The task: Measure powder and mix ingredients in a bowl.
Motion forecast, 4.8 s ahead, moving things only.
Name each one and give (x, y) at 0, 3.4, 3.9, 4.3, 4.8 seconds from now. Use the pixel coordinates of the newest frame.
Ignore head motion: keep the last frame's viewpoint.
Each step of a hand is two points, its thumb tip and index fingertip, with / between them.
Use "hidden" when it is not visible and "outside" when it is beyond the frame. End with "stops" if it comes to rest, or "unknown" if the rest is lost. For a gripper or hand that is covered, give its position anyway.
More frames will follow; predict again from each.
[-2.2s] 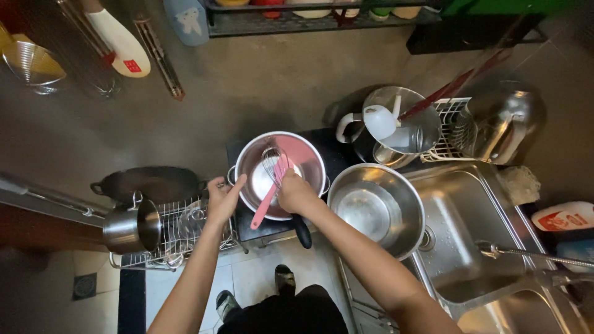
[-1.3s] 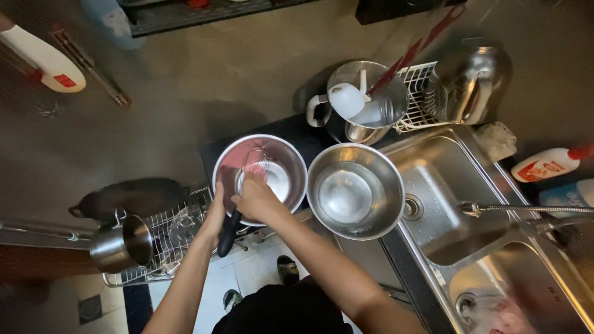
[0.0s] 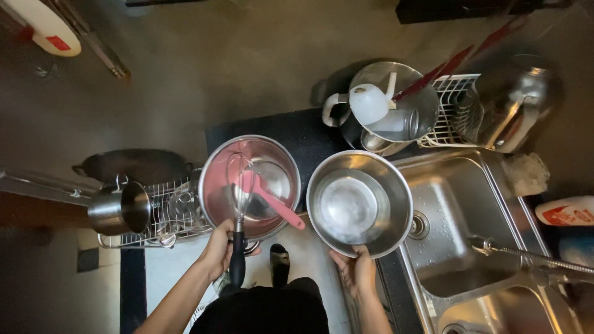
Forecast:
small steel mixing bowl: (250, 186) outside outside outside hidden
pink silicone spatula: (269, 198) outside outside outside outside
wire whisk with black handle: (239, 218) outside outside outside outside
left hand: (236, 226)/(238, 234) outside unknown

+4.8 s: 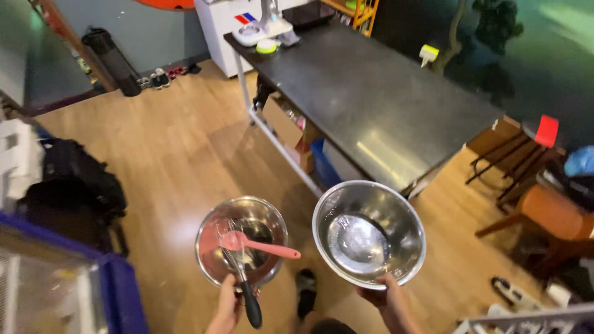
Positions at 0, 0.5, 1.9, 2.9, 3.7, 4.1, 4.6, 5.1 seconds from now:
small steel mixing bowl: (241, 242) (268, 140) (289, 65) (268, 59) (250, 66) (286, 30) (308, 25) (345, 34)
large wet steel mixing bowl: (368, 234) (374, 161) (348, 38) (348, 38) (348, 38) (348, 38) (329, 41) (325, 52)
two-handled steel pot: hidden hidden (287, 58) (265, 22) stops
pink silicone spatula: (259, 246) (282, 134) (291, 51) (299, 6) (270, 13) (258, 4) stops
wire whisk with black handle: (240, 272) (270, 140) (291, 42) outside outside outside stops
left hand: (232, 275)/(245, 278) (266, 158)/(274, 164) (275, 65)/(268, 65) (252, 53)/(255, 57) (240, 59)/(241, 63) (271, 30)/(273, 35) (288, 24)/(292, 29) (320, 27)/(323, 32)
right hand: (379, 277)/(369, 275) (376, 201)/(371, 201) (316, 73)/(333, 82) (310, 35)/(316, 36) (276, 36)/(281, 36) (320, 74)/(318, 86) (337, 75)/(344, 80) (351, 71)/(355, 80)

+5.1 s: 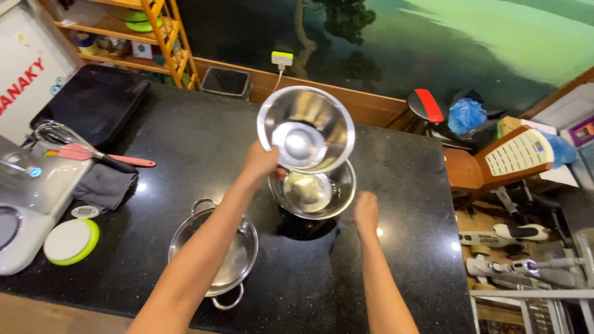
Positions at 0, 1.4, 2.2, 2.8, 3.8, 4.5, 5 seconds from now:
small steel mixing bowl: (305, 130) (407, 179) stops
large wet steel mixing bowl: (313, 189) (313, 181) (309, 189) (211, 290) outside outside outside
left hand: (276, 148)/(282, 151) (284, 170)/(275, 166) (279, 180)/(269, 176) (197, 229)/(190, 228) outside outside outside
right hand: (359, 192)/(360, 194) (352, 199)/(363, 201) (351, 202)/(358, 204) (313, 208)/(317, 203) outside outside outside

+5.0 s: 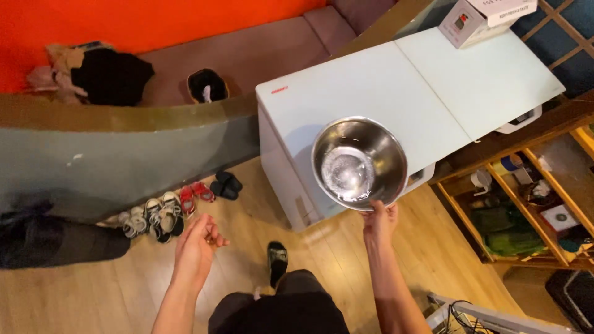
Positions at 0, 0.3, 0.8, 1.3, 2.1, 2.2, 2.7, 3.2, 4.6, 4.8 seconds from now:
large wet steel mixing bowl: (359, 164) (429, 114) (487, 46) (487, 46) hidden hidden hidden hidden hidden hidden
left hand: (203, 215)/(212, 222) (246, 184)/(254, 191) (250, 156)/(256, 165) (335, 183)/(334, 190) outside outside outside (554, 324)/(540, 320) outside outside/(556, 321)
right hand: (374, 198)/(383, 196) (376, 178)/(384, 179) (366, 138)/(363, 142) (376, 209)/(373, 211) outside outside outside outside outside outside

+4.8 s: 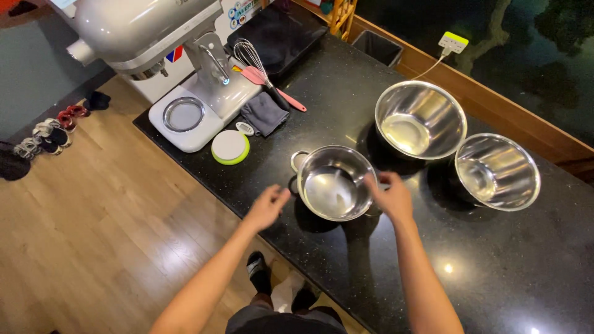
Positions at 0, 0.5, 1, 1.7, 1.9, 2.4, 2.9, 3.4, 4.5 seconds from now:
two-handled steel pot: (336, 183) (345, 197) (337, 182) (341, 164) (344, 166) (303, 118) stops
green and white kitchen scale: (230, 147) (230, 147) (307, 190) (327, 199) (326, 202) (287, 170) stops
left hand: (287, 192)/(277, 185) (249, 156)/(213, 141) (298, 199)/(307, 167) (314, 216)/(313, 193) (317, 212)/(315, 202) (300, 222)/(296, 201) (220, 240)/(204, 229) (204, 258)/(205, 252) (203, 265)/(205, 262)
right hand: (366, 179)/(381, 175) (376, 237)/(379, 234) (375, 227)/(379, 222) (370, 193)/(370, 190) (367, 192)/(368, 187) (391, 198)/(373, 199) (309, 216)/(332, 188) (267, 215)/(274, 195) (267, 206)/(270, 215)

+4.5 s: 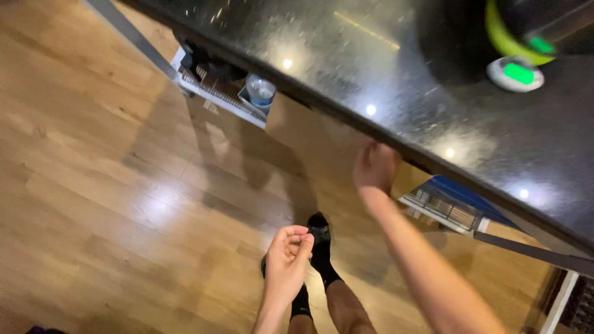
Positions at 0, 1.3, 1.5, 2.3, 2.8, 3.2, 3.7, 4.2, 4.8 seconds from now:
right hand: (362, 138)/(363, 149) (515, 272)/(564, 223) outside outside outside outside outside outside outside

